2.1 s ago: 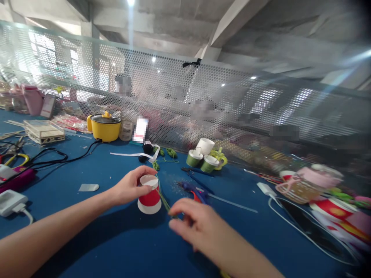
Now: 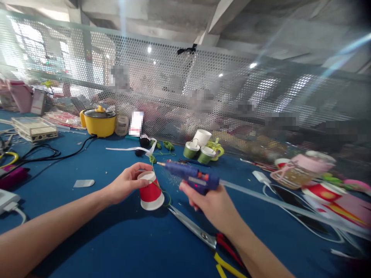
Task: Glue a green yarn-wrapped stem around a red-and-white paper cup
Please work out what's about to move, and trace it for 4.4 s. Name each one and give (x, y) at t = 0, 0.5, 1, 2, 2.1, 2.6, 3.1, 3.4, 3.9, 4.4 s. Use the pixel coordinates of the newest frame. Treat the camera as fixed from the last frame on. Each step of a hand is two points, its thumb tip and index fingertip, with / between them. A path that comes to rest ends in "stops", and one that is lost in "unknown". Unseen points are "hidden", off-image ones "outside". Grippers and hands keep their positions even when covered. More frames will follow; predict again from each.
blue hot glue gun: (194, 175) (187, 189) (185, 191) (187, 186) (188, 187) (186, 191) (187, 187) (188, 186) (187, 189) (187, 184)
right hand: (183, 182)/(188, 195) (177, 197)/(186, 213) (176, 199)/(184, 214) (178, 194)/(188, 212) (178, 194)/(189, 212) (175, 198)/(186, 217) (178, 194)/(191, 215) (179, 193)/(190, 213) (177, 195)/(185, 214) (178, 192)/(187, 210)

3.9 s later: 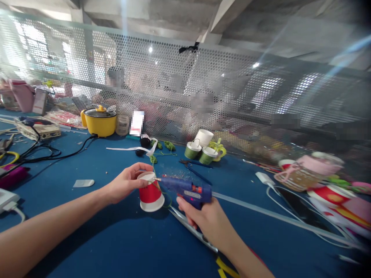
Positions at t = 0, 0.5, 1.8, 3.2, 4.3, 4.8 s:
red-and-white paper cup: (150, 193) (151, 193) (149, 187) (153, 214) (153, 227) (148, 225)
blue hot glue gun: (188, 190) (188, 185) (187, 179) (193, 185) stops
green yarn strand: (157, 182) (157, 182) (157, 180) (164, 193) (162, 197) (162, 198)
left hand: (151, 183)/(152, 171) (151, 182)/(153, 170) (149, 176)/(150, 165) (153, 202)/(161, 187) (148, 203)/(162, 189) (149, 213)/(164, 190)
right hand: (178, 196)/(186, 216) (179, 193)/(187, 212) (188, 181)/(193, 185) (168, 193)/(168, 198) (167, 198)/(162, 202) (166, 198)/(163, 203)

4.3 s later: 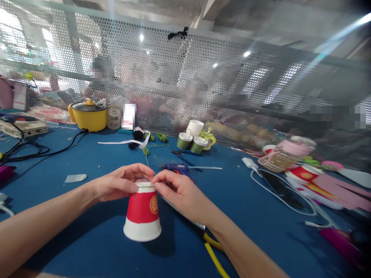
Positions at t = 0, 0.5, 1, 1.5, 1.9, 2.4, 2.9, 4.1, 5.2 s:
red-and-white paper cup: (143, 211) (138, 209) (138, 210) (141, 202) (142, 197) (142, 195) (144, 195) (147, 194) (145, 186)
blue hot glue gun: (180, 168) (180, 168) (180, 168) (180, 168) (180, 168) (180, 168) (180, 168) (181, 171) (184, 179)
green yarn strand: (152, 183) (152, 184) (152, 184) (151, 179) (148, 177) (148, 173) (148, 173) (153, 185) (148, 176)
left hand: (138, 190)/(152, 176) (139, 198)/(154, 177) (139, 199)/(154, 179) (148, 195)/(153, 179) (146, 191)/(148, 181) (143, 185)/(141, 183) (142, 183)/(142, 183) (145, 187)/(147, 182) (143, 175)/(142, 170)
right hand: (157, 184)/(153, 188) (156, 184)/(153, 189) (155, 185)/(152, 189) (153, 183)/(152, 189) (152, 182)/(148, 188) (149, 180)/(146, 185) (149, 181)/(144, 183) (184, 179)/(186, 180) (173, 188)/(174, 194)

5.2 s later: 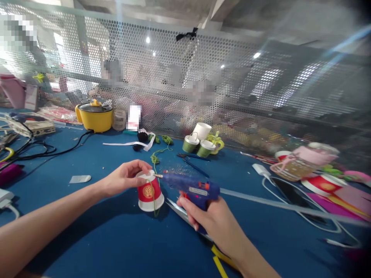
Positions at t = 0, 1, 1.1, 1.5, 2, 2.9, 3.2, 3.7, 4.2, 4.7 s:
right hand: (180, 196)/(180, 202) (177, 198)/(184, 212) (178, 197)/(185, 212) (178, 197)/(185, 212) (180, 193)/(187, 208) (177, 197)/(183, 213) (179, 196)/(185, 210) (179, 192)/(186, 208) (176, 198)/(183, 214) (176, 198)/(182, 213)

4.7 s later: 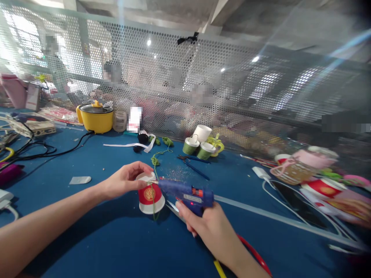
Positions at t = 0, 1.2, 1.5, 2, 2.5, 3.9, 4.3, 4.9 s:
red-and-white paper cup: (150, 194) (146, 188) (144, 190) (147, 198) (148, 204) (144, 208) stops
blue hot glue gun: (188, 193) (186, 179) stops
left hand: (150, 183)/(150, 175) (146, 177)/(147, 166) (148, 180)/(149, 169) (147, 186)/(152, 173) (145, 192)/(152, 174) (144, 196)/(154, 176) (146, 195)/(155, 177) (151, 195)/(155, 179)
right hand: (177, 201)/(183, 216) (159, 180)/(167, 182) (151, 185)/(155, 191) (161, 180)/(161, 184) (161, 180)/(161, 185) (159, 183)/(159, 188) (158, 184)/(159, 187) (155, 187)/(156, 190)

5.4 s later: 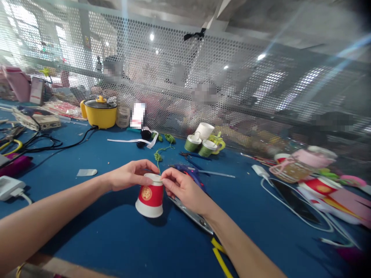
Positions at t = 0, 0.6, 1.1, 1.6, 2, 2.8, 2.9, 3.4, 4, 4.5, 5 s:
left hand: (155, 182)/(159, 172) (149, 178)/(157, 171) (149, 182)/(157, 171) (148, 178)/(155, 171) (144, 158)/(140, 162) (155, 175)/(158, 176) (156, 176)/(158, 177) (154, 174)/(158, 175) (160, 189)/(161, 178) (161, 190)/(162, 179) (157, 184)/(161, 180)

